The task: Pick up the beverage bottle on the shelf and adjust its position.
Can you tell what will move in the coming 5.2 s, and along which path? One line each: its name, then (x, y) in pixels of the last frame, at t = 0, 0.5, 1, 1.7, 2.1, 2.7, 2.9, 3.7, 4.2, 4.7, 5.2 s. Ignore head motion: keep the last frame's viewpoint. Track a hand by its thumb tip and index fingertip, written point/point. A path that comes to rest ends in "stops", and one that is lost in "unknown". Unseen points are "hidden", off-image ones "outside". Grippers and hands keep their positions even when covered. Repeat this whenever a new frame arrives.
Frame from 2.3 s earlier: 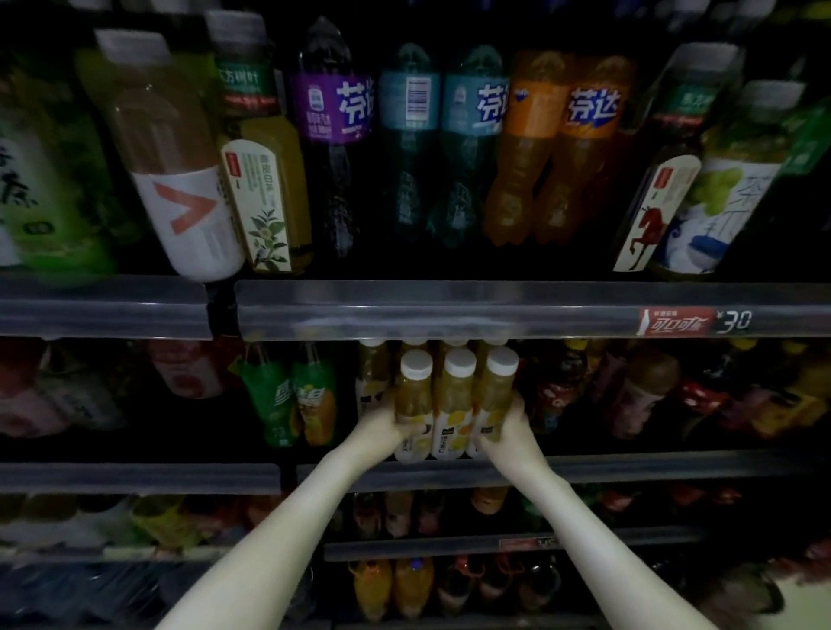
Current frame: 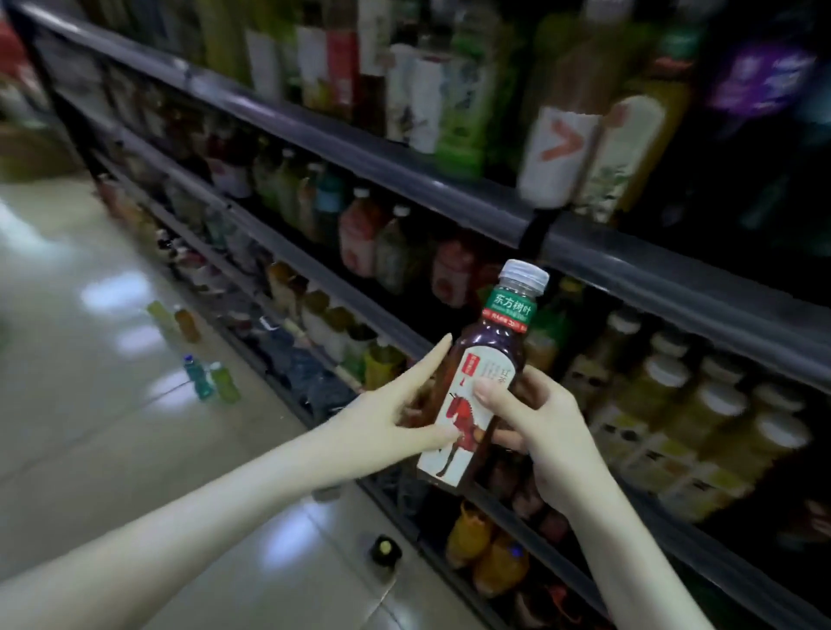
dark tea bottle with red horse label: (478, 383) (203, 288) (89, 153) (67, 34) (94, 2) outside outside outside outside outside outside
right hand: (474, 390)/(475, 368) (160, 283)/(185, 290) (52, 145)/(90, 118) (38, 30)/(73, 4) (63, 3)/outside outside (110, 5)/outside outside (106, 8)/outside outside outside

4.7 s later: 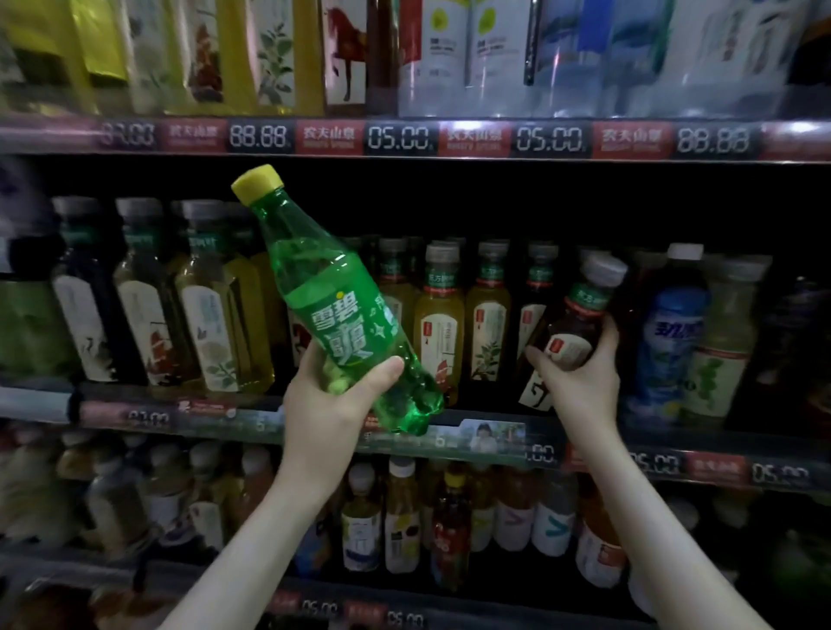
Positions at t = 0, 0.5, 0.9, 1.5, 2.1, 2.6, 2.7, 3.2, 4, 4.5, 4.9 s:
dark tea bottle with red horse label: (569, 338) (493, 332) (307, 339) (290, 320) stops
green Sprite bottle with yellow cap: (344, 309) (215, 316) (96, 325) (141, 329) (192, 348) (497, 453) (626, 497) hidden hidden hidden hidden
left hand: (397, 369)/(374, 332) (275, 374)/(240, 345) (169, 379)/(131, 349) (189, 381)/(164, 350) (231, 392)/(215, 363) (510, 542)/(499, 470) (637, 601)/(623, 497) unknown
right hand: (531, 343)/(601, 302) (427, 369)/(508, 313) (260, 364)/(325, 305) (264, 338)/(312, 281) (288, 351)/(342, 278) (459, 481)/(480, 441) (579, 530)/(602, 491) unknown

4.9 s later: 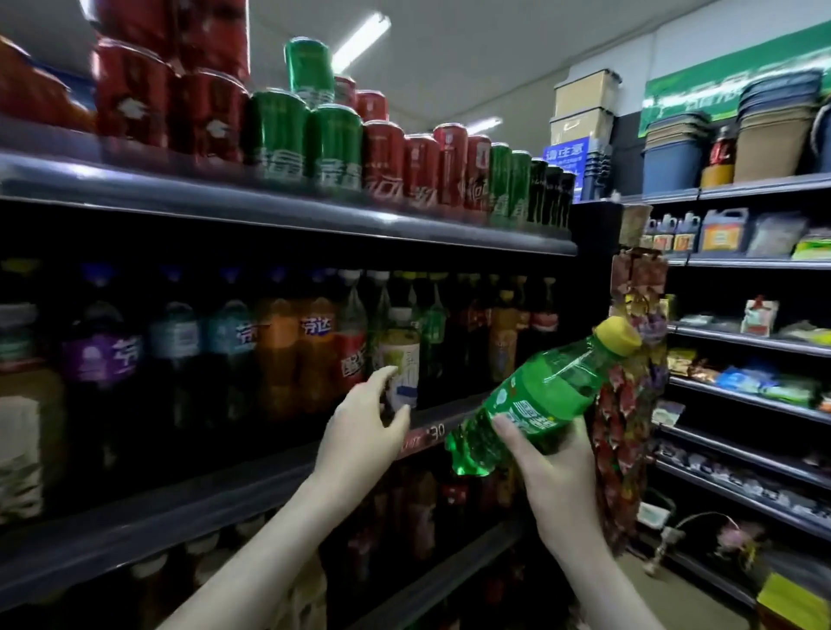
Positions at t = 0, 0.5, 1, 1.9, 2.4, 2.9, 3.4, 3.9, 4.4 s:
green Sprite bottle with yellow cap: (540, 400) (497, 328) (455, 328) (481, 342) hidden hidden hidden hidden hidden
yellow tea bottle with grape and blue-white label: (399, 361) (402, 352) (391, 361) (445, 499) outside hidden hidden hidden hidden
left hand: (409, 402)/(398, 358) (425, 365)/(381, 325) (419, 365)/(373, 342) (478, 512)/(437, 452) unknown
right hand: (493, 421)/(521, 391) (470, 346)/(485, 325) (442, 339)/(448, 324) (456, 492)/(425, 491) outside unknown

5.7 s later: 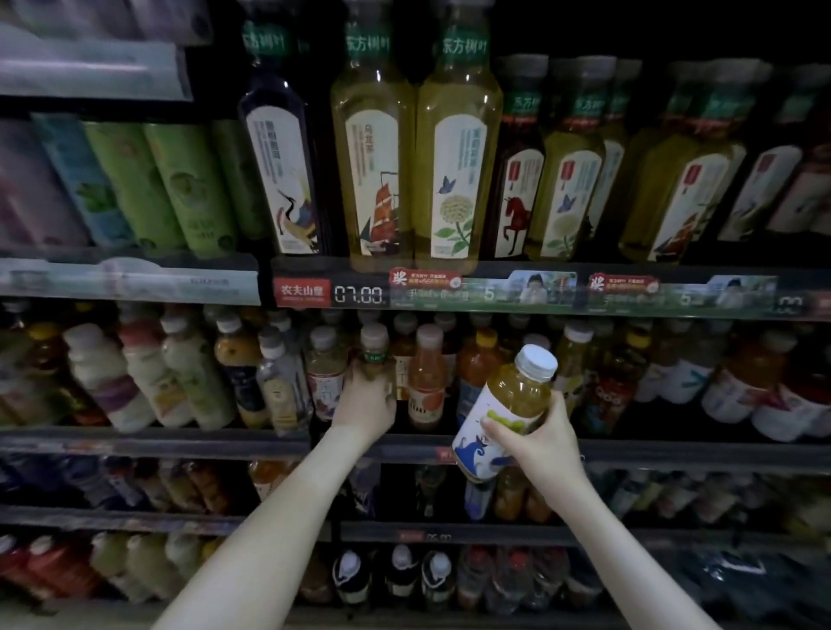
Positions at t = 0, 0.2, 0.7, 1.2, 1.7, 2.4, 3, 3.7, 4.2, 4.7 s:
yellow tea bottle with grape and blue-white label: (504, 416) (494, 418) (485, 414) (447, 400) (377, 376) (370, 370) stops
green tea bottle with pagoda label: (374, 364) (370, 377) (371, 384) (337, 392) (250, 429) (300, 428) (474, 282) (772, 199) (632, 177) (629, 171)
left hand: (391, 391)/(386, 369) (387, 397)/(385, 371) (384, 398)/(375, 384) (352, 388)/(323, 369) (250, 404)/(213, 379) (311, 377)/(280, 357) (483, 363)/(475, 290) (595, 211)/(581, 155) (542, 237)/(553, 160) (543, 229)/(554, 156)
right hand: (481, 423)/(520, 388) (470, 421)/(512, 389) (463, 421)/(504, 385) (426, 411)/(461, 378) (353, 380)/(393, 367) (321, 418)/(338, 377) (455, 325)/(489, 245) (695, 219)/(770, 181) (603, 195)/(683, 161) (600, 201)/(671, 131)

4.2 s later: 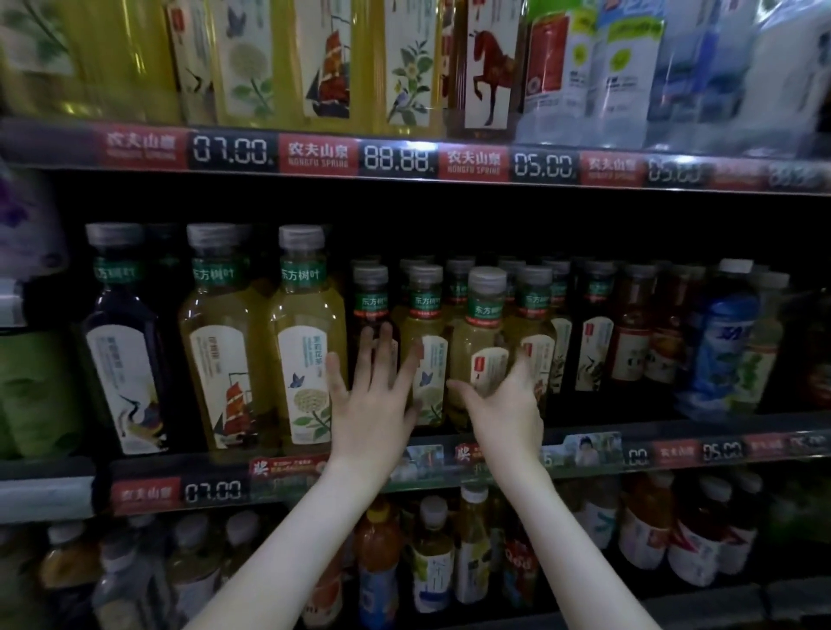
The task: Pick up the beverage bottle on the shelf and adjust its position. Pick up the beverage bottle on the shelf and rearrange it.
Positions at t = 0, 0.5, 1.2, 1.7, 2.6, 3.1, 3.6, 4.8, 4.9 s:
yellow tea bottle with grape and blue-white label: (244, 566) (244, 566) (244, 566) (244, 566) (230, 615) (243, 622) (262, 629) (446, 610) (428, 604)
orange drink bottle with yellow cap and blue label: (378, 565) (378, 565) (378, 565) (378, 565) (378, 565) (378, 565) (378, 565) (317, 606) (297, 609)
left hand: (409, 407)/(406, 342) (408, 402)/(405, 341) (422, 444)/(416, 394) (245, 616)/(251, 539) outside/(244, 583) outside/(254, 625) (259, 629)/(241, 581) (340, 591)/(300, 561) (320, 594)/(279, 561)
right hand: (450, 373)/(514, 339) (452, 375)/(495, 319) (475, 410)/(525, 366) (348, 616)/(340, 540) outside/(262, 563) (320, 603)/(322, 524) outside/(272, 581) outside/(449, 584) outside/(432, 579)

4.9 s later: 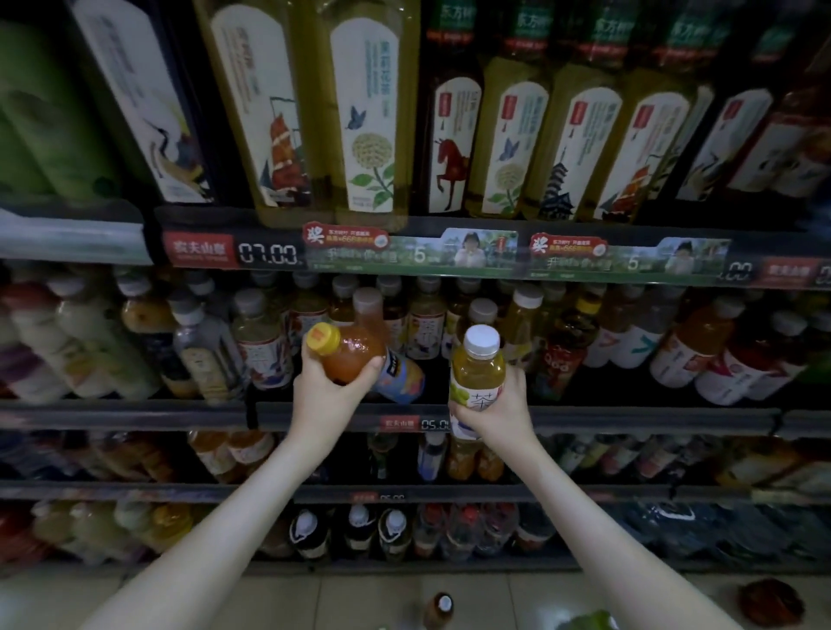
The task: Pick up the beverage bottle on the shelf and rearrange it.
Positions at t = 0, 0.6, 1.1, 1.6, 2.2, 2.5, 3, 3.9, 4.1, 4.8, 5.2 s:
yellow tea bottle with grape and blue-white label: (475, 382) (492, 380) (561, 381) (596, 389) (582, 389) (559, 377) (513, 353) (540, 336) (540, 336) hidden hidden
orange drink bottle with yellow cap and blue label: (364, 361) (408, 349) (431, 319) (433, 335) (433, 335) (433, 335) (433, 335) (433, 335) (433, 335) hidden hidden
slim yellow juice bottle with white cap and fruit label: (519, 325) (519, 325) (519, 325) (519, 327) (514, 367) (498, 345) (423, 346) (569, 414) (761, 487) outside outside
left hand: (378, 360)/(338, 332) (432, 350)/(399, 310) (445, 367)/(415, 316) (512, 385)/(527, 342) (513, 378)/(544, 342) (488, 343)/(490, 310) (410, 333)/(418, 291) (572, 381)/(603, 338) (781, 440)/(796, 343) outside outside
right hand: (448, 406)/(478, 366) (462, 399)/(491, 369) (528, 397)/(567, 364) (559, 406)/(601, 372) (545, 404)/(592, 368) (526, 392)/(567, 354) (487, 367)/(514, 346) (531, 459)/(556, 401) (702, 514)/(723, 472) outside outside

